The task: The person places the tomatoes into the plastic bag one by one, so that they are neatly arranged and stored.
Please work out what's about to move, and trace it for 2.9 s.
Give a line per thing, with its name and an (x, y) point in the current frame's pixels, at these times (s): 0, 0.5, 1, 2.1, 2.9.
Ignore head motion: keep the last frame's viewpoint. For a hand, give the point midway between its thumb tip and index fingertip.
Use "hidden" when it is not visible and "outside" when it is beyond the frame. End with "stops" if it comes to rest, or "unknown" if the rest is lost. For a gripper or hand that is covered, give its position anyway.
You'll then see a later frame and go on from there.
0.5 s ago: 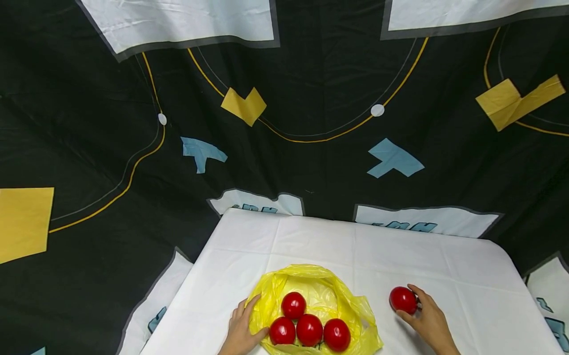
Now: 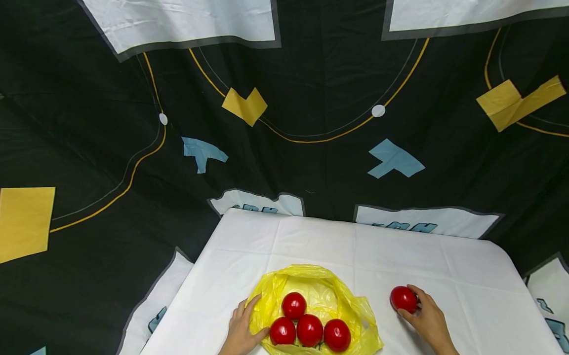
red tomato: (404, 300) (403, 298) (405, 299) (348, 279) (319, 295)
right hand: (396, 297) (395, 295) (397, 296) (339, 278) (310, 294)

